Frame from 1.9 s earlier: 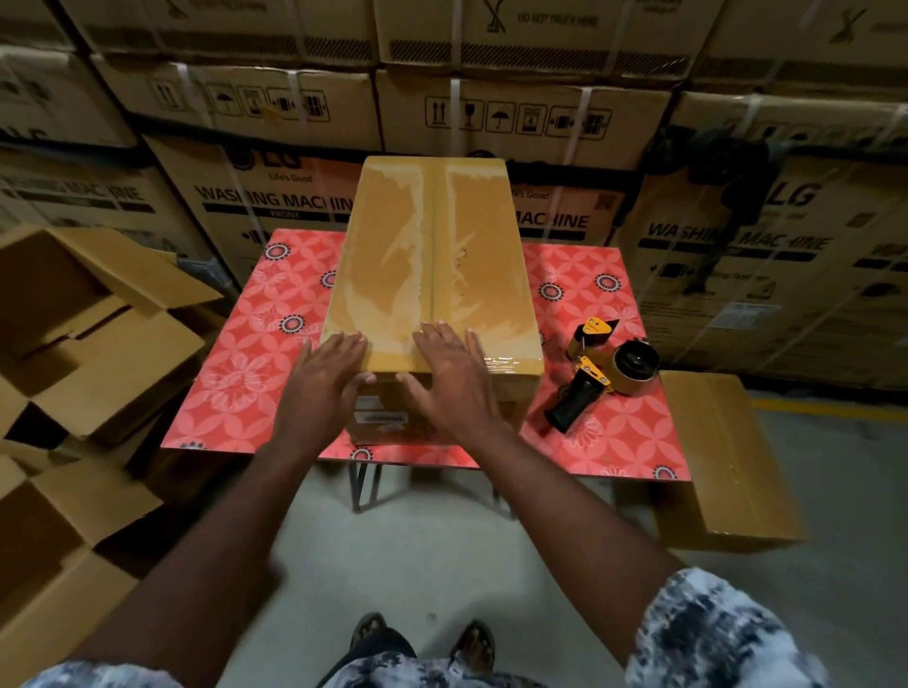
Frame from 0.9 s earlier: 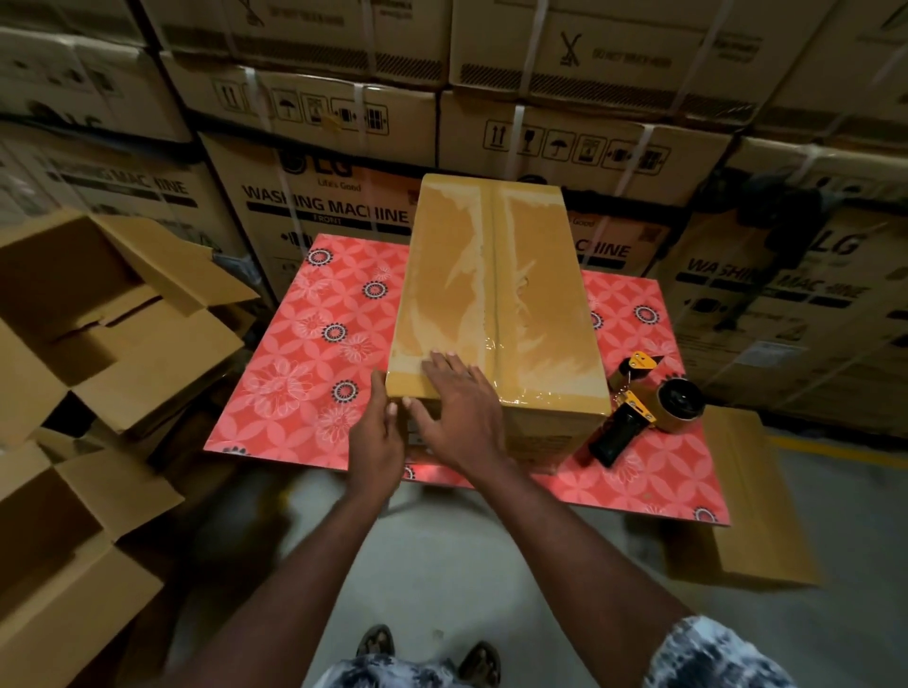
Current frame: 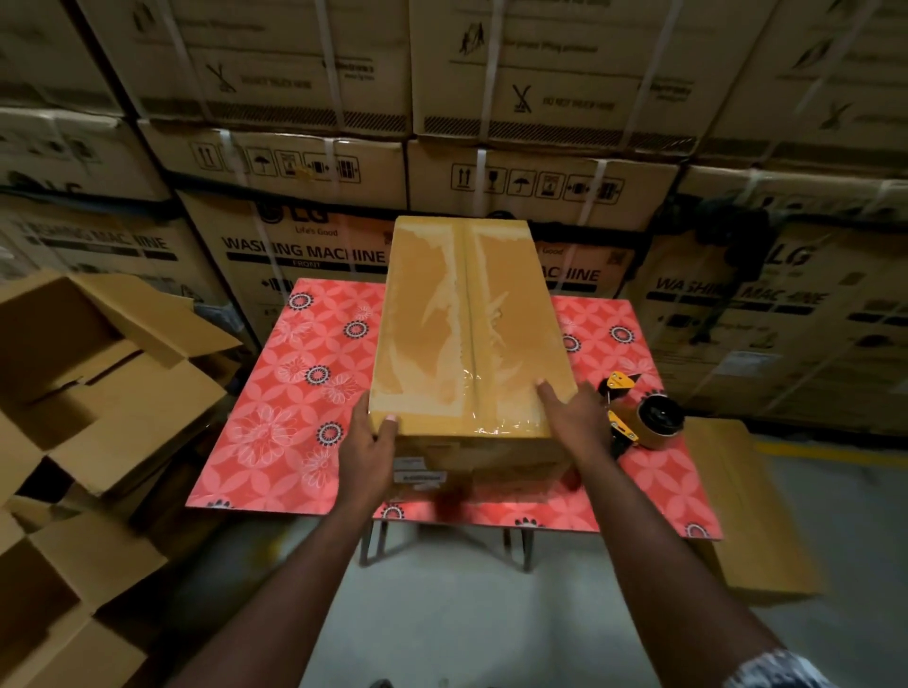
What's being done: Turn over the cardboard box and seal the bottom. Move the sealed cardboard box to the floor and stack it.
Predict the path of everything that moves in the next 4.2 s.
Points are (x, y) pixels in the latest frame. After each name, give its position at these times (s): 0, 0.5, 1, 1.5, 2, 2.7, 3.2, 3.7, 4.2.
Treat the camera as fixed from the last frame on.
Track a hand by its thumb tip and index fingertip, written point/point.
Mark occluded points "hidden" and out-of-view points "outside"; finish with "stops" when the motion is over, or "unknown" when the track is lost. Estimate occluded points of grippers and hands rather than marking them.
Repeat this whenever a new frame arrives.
taped cardboard box with torn patches: (471, 340) (471, 368) (471, 367) (471, 369) (507, 372) (636, 425) (832, 479) outside outside
left hand: (388, 414)/(374, 387) (383, 445)/(379, 420) (393, 345)/(391, 350) (401, 345)/(402, 342) (432, 337)/(441, 342) (559, 396)/(563, 391) (779, 450)/(772, 442) outside outside
right hand: (538, 378)/(574, 393) (541, 418)/(561, 408) (529, 348)/(530, 347) (535, 351)/(536, 343) (587, 352)/(582, 345) (756, 404)/(739, 387) outside outside outside

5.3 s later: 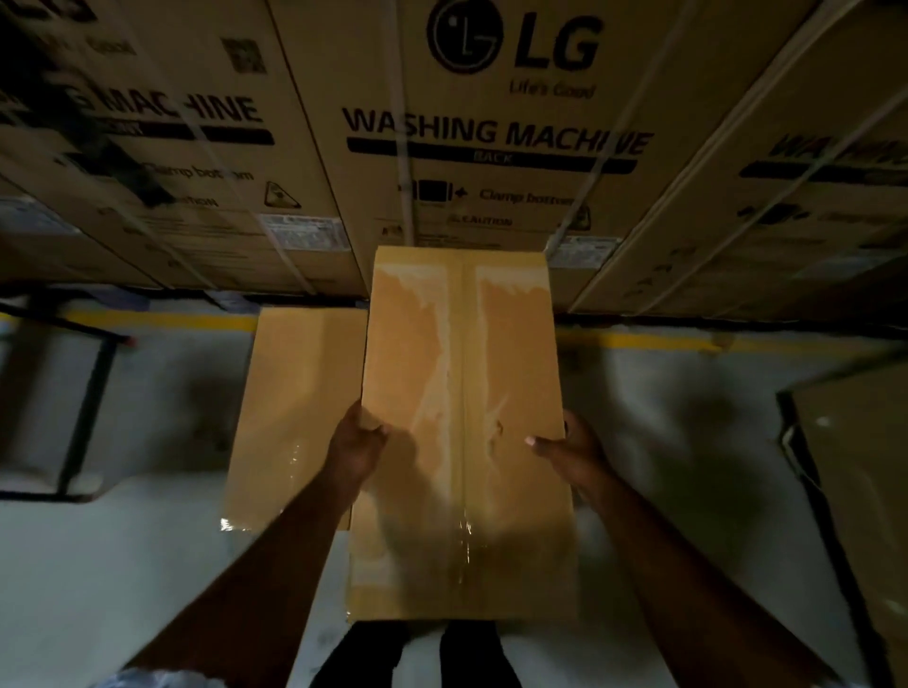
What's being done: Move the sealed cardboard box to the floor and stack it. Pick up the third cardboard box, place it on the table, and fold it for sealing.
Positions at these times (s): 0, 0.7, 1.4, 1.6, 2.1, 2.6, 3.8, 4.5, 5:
taped cardboard box with torn patches: (463, 418) (421, 405) (426, 409) (427, 410) (426, 410) (404, 394) (404, 394) (404, 394) hidden
left hand: (390, 430)/(380, 402) (361, 425)/(366, 419) (378, 422)/(371, 419) (380, 418)/(363, 419) (386, 440)/(372, 425) (395, 453)/(367, 432) outside outside outside
right hand: (525, 442)/(542, 417) (463, 426)/(478, 410) (456, 435)/(478, 419) (457, 437)/(480, 420) (462, 433)/(479, 420) (429, 438)/(441, 414) outside outside outside

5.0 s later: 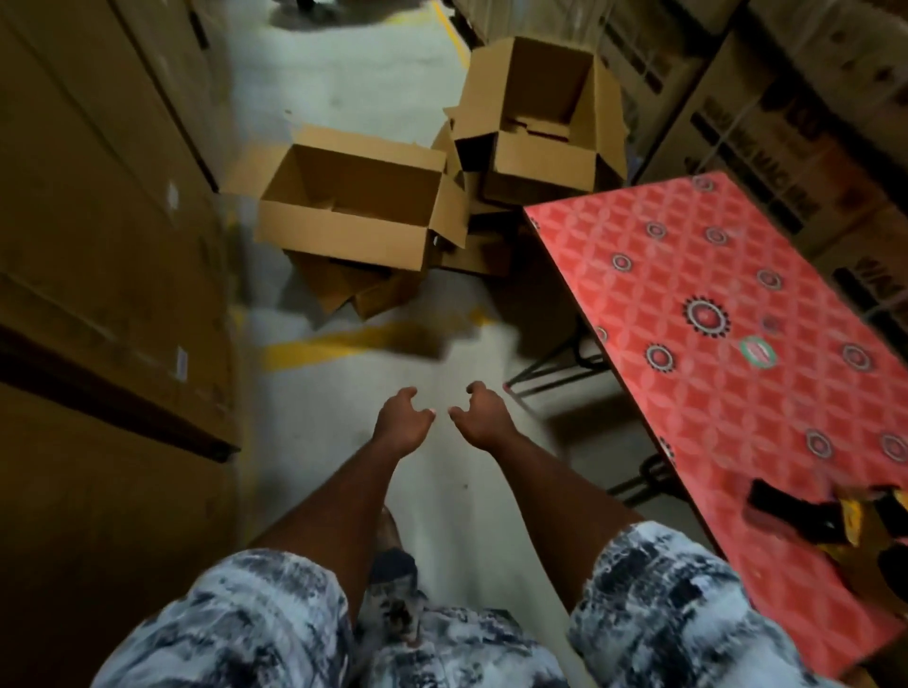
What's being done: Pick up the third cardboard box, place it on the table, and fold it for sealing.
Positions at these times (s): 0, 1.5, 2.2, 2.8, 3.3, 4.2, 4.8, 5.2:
boAt cardboard box with flaps: (543, 113) (543, 113) (538, 114) (533, 131) (538, 126) (568, 92) (649, 178) (664, 205)
left hand: (431, 410)/(411, 389) (465, 117)/(456, 117) (512, 99)/(500, 97) (507, 111)/(499, 96) (508, 99)/(505, 93) (543, 3)/(551, 7) (635, 85)/(645, 92) (651, 120)/(665, 121)
right hand: (450, 408)/(471, 392) (486, 126)/(500, 131) (577, 106)/(592, 111) (580, 133)/(592, 139) (579, 120)/(582, 131) (621, 98)/(629, 102) (696, 202)/(703, 214) (702, 212)/(746, 216)

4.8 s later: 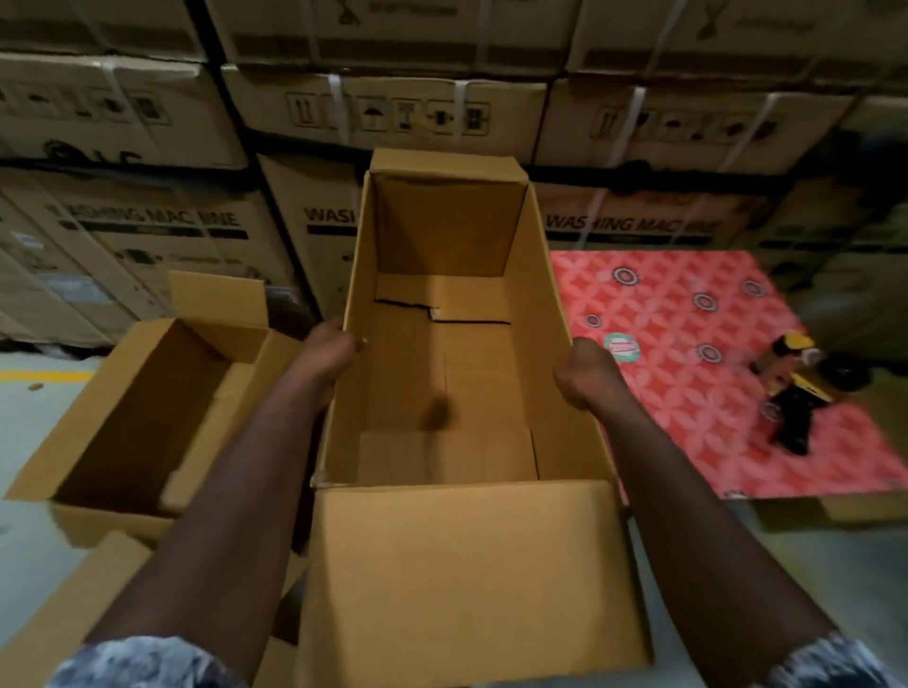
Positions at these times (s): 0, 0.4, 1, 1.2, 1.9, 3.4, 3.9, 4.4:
boAt cardboard box with flaps: (451, 362) (493, 361) (515, 346) (524, 344) (626, 353) (659, 320) (636, 333) (666, 328)
left hand: (361, 337)/(365, 324) (404, 335)/(402, 315) (452, 329)/(434, 288) (417, 377)/(406, 324) (687, 478)/(661, 429) unknown
right hand: (564, 366)/(565, 360) (587, 373)/(606, 336) (635, 420)/(616, 360) (636, 418)/(618, 359) (686, 362)/(668, 355) (788, 360)/(765, 374) outside (870, 326)/(875, 315)

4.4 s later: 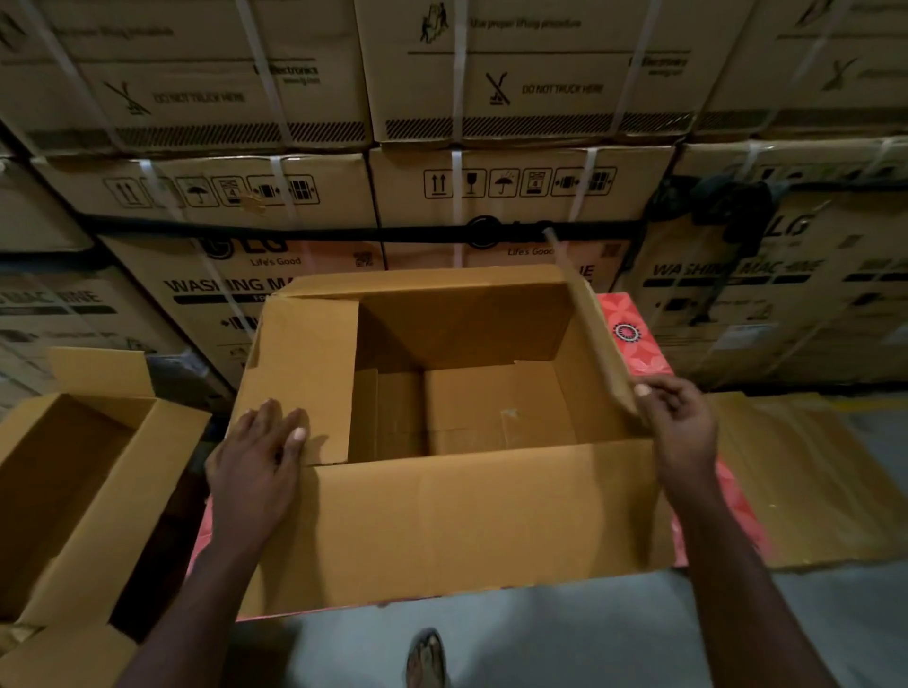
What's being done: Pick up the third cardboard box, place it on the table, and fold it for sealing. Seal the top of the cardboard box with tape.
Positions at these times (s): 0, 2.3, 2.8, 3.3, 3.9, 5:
boAt cardboard box with flaps: (447, 404) (430, 409) (429, 413) (430, 385) (429, 376) (431, 376)
left hand: (296, 432)/(291, 411) (250, 412)/(244, 411) unknown
right hand: (641, 393)/(646, 381) (590, 353)/(591, 354) unknown

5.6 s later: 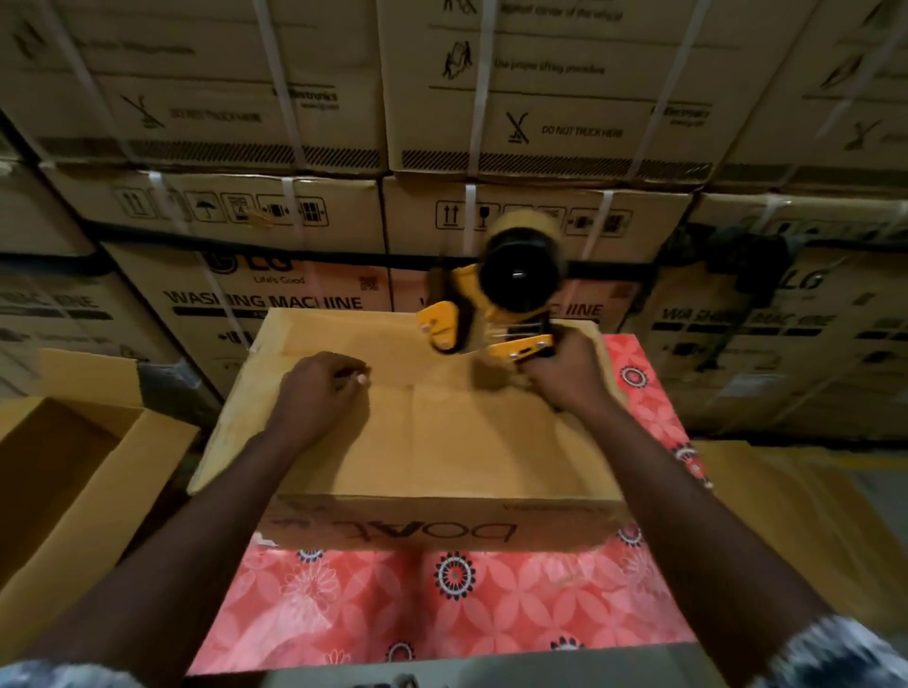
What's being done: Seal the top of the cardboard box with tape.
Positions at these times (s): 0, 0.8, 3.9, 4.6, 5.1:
yellow and black tape dispenser: (497, 298) (304, 302) (256, 346) (259, 354) (338, 345)
left hand: (362, 374)/(365, 368) (279, 367)/(280, 361) (226, 396)/(245, 408) (249, 432)/(253, 405) (279, 408)/(269, 372)
right hand: (519, 356)/(515, 337) (350, 354)/(350, 339) (316, 372)/(333, 364) (333, 375)/(341, 370) (384, 366)/(405, 361)

